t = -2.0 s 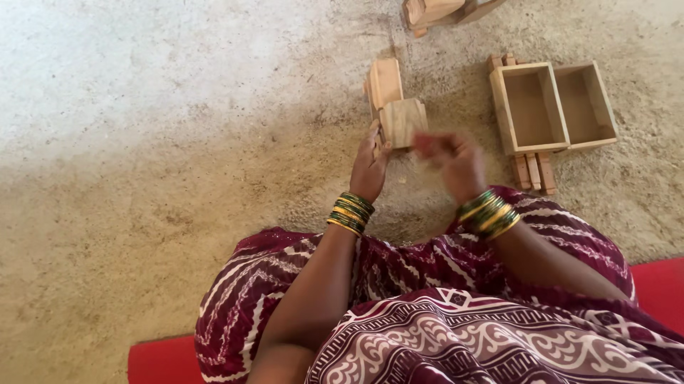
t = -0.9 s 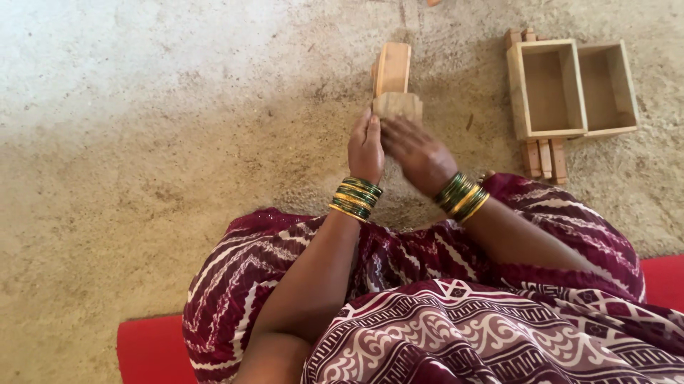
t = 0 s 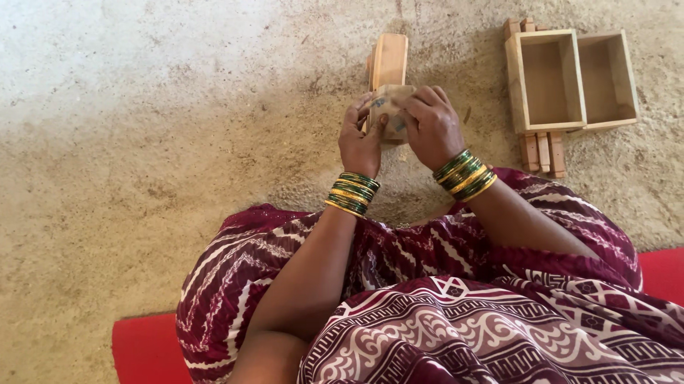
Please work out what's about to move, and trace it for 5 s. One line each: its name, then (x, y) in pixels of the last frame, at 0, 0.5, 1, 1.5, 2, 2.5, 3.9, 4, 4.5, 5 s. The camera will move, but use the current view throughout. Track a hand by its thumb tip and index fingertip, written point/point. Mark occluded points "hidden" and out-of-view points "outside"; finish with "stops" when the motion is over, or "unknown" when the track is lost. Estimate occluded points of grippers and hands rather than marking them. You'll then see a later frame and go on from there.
piece of sandpaper: (389, 111) (384, 105) (385, 102) (392, 100) (415, 76) (413, 74) hidden hidden hidden hidden
left hand: (385, 114)/(371, 96) (382, 111)/(378, 111) (381, 109)/(377, 109) (389, 115)/(386, 108) (380, 118)/(378, 98) (374, 113)/(378, 96) (372, 111)/(373, 90) (376, 110)/(374, 94) (375, 111)/(379, 100) (375, 110)/(377, 100)
right hand: (406, 111)/(394, 95) (398, 102)/(391, 95) (400, 120)/(393, 104) (399, 111)/(400, 113) (417, 93)/(409, 89) (414, 90)/(409, 89) (404, 133)/(391, 127) (406, 118)/(401, 115) (421, 120)/(410, 119) (413, 124)/(402, 124)

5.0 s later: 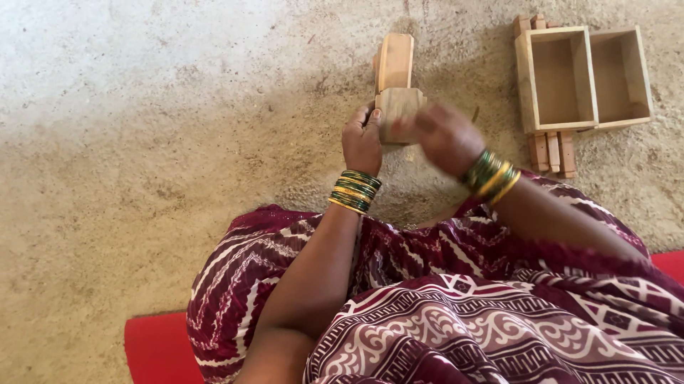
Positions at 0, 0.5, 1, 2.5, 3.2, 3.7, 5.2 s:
wooden toy vehicle: (398, 89) (394, 96) (398, 98) (405, 99) (407, 108) (403, 98) (403, 94)
left hand: (376, 111)/(378, 101) (372, 101)/(363, 89) (391, 100)/(389, 92) (402, 100)/(384, 85) (402, 100)/(361, 91) (400, 101)/(357, 94) (396, 96)/(384, 86)
right hand: (414, 126)/(403, 125) (405, 91)/(395, 85) (411, 104)/(391, 91) (394, 54)/(390, 72) (375, 83)/(387, 79) (374, 44)/(383, 46) (415, 31)/(407, 41)

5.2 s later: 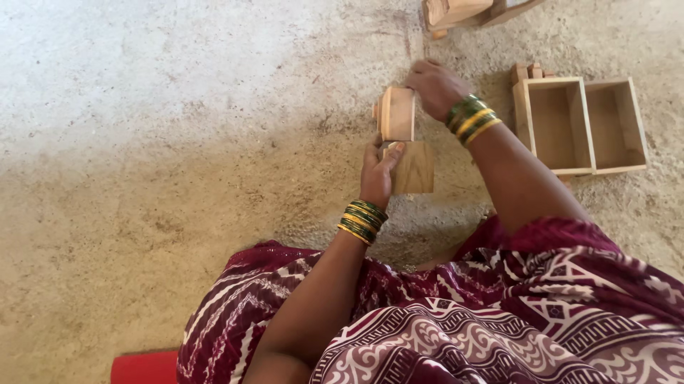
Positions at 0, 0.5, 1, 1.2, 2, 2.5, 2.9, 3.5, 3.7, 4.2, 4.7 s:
wooden toy vehicle: (404, 142) (404, 141) (405, 143) (405, 142) (403, 136) (403, 135) (394, 137) (386, 141) (387, 140) (404, 147) (406, 157)
piece of sandpaper: hidden hidden hidden hidden (438, 145) (427, 129) (420, 132) (410, 135) (406, 136) (415, 141) hidden
left hand: (397, 145)/(385, 132) (396, 144)/(386, 132) (397, 145)/(388, 134) (398, 145)/(389, 133) (402, 139)/(396, 135) (395, 137)/(377, 121) (369, 141)/(379, 125) (372, 156)/(360, 130) (370, 161)/(366, 134) (382, 168)/(385, 140) (375, 185)/(376, 146)
right hand: (416, 82)/(409, 89) (418, 114)/(415, 112) (393, 97)/(391, 93) (409, 126)/(392, 111) (439, 147)/(433, 137) (423, 133)/(418, 128) (406, 149)/(404, 143) (419, 124)/(423, 129) (406, 136)/(405, 135) (423, 127)/(427, 140) (452, 129)/(440, 110)

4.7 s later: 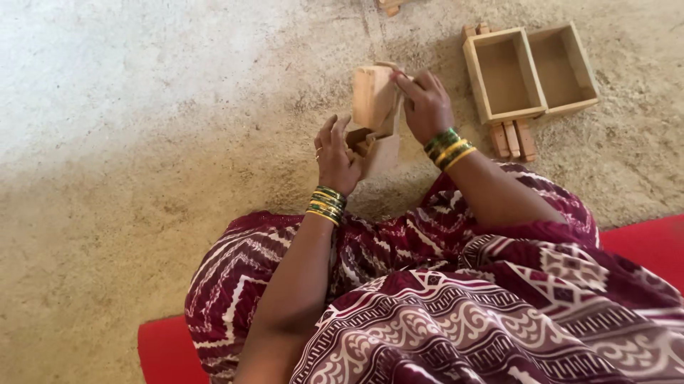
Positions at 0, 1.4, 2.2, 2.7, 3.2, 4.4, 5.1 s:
wooden toy vehicle: (375, 124) (350, 118) (353, 115) (350, 113) (346, 113) (358, 123) (375, 122)
piece of sandpaper: hidden hidden hidden hidden hidden (455, 142) (426, 153)
left hand: (352, 154)/(345, 117) (331, 125)/(334, 144) (341, 124)/(319, 150) (341, 123)/(316, 148) (339, 124)/(317, 147) (367, 132)/(306, 137) (388, 134)/(321, 128)
right hand: (410, 91)/(395, 74) (370, 157)/(354, 151) (380, 139)/(366, 129) (372, 141)/(361, 131) (372, 141)/(361, 137) (458, 142)/(452, 132) (423, 152)/(414, 147)

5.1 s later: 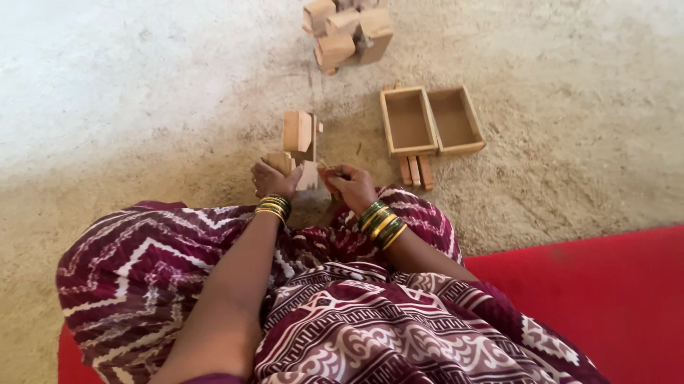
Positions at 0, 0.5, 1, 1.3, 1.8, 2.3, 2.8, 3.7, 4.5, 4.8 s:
wooden toy vehicle: (298, 153) (279, 155) (274, 160) (278, 158) (274, 158) (263, 157) (292, 155) (292, 158) (285, 161) (290, 166)
left hand: (308, 162)/(253, 154) (290, 175)/(254, 176) (282, 173)/(259, 190) (289, 170)/(262, 189) (285, 170)/(262, 187) (284, 169)/(256, 175) (313, 173)/(293, 164) (299, 191)/(277, 157) (301, 190)/(278, 173) (298, 193)/(276, 171)
right hand: (324, 174)/(319, 170) (321, 180)/(319, 175) (326, 168)/(330, 166) (323, 166)/(327, 163) (312, 179)/(312, 169) (314, 173)/(314, 175) (331, 171)/(325, 166) (337, 160)/(337, 160) (330, 162)/(329, 156) (329, 166)/(326, 165)

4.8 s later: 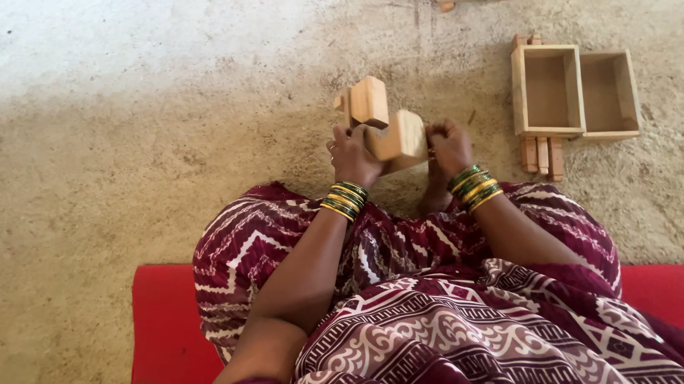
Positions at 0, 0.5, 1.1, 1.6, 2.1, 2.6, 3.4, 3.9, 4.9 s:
wooden toy vehicle: (383, 126) (384, 143) (393, 146) (394, 143) (393, 130) (390, 133) (391, 130) (393, 136) (393, 136)
left hand: (388, 160)/(365, 130) (375, 181)/(361, 127) (393, 181)/(363, 129) (403, 177)/(375, 131) (396, 158)/(378, 121) (402, 163)/(378, 130) (386, 167)/(368, 137) (387, 173)/(367, 143) (388, 158)/(378, 121)
right hand: (430, 132)/(426, 130) (402, 153)/(403, 155) (396, 102)/(391, 102) (394, 126)/(386, 124) (400, 173)/(387, 158) (411, 176)/(407, 164) (387, 161)/(379, 147) (405, 167)/(399, 149) (418, 191)/(409, 165)

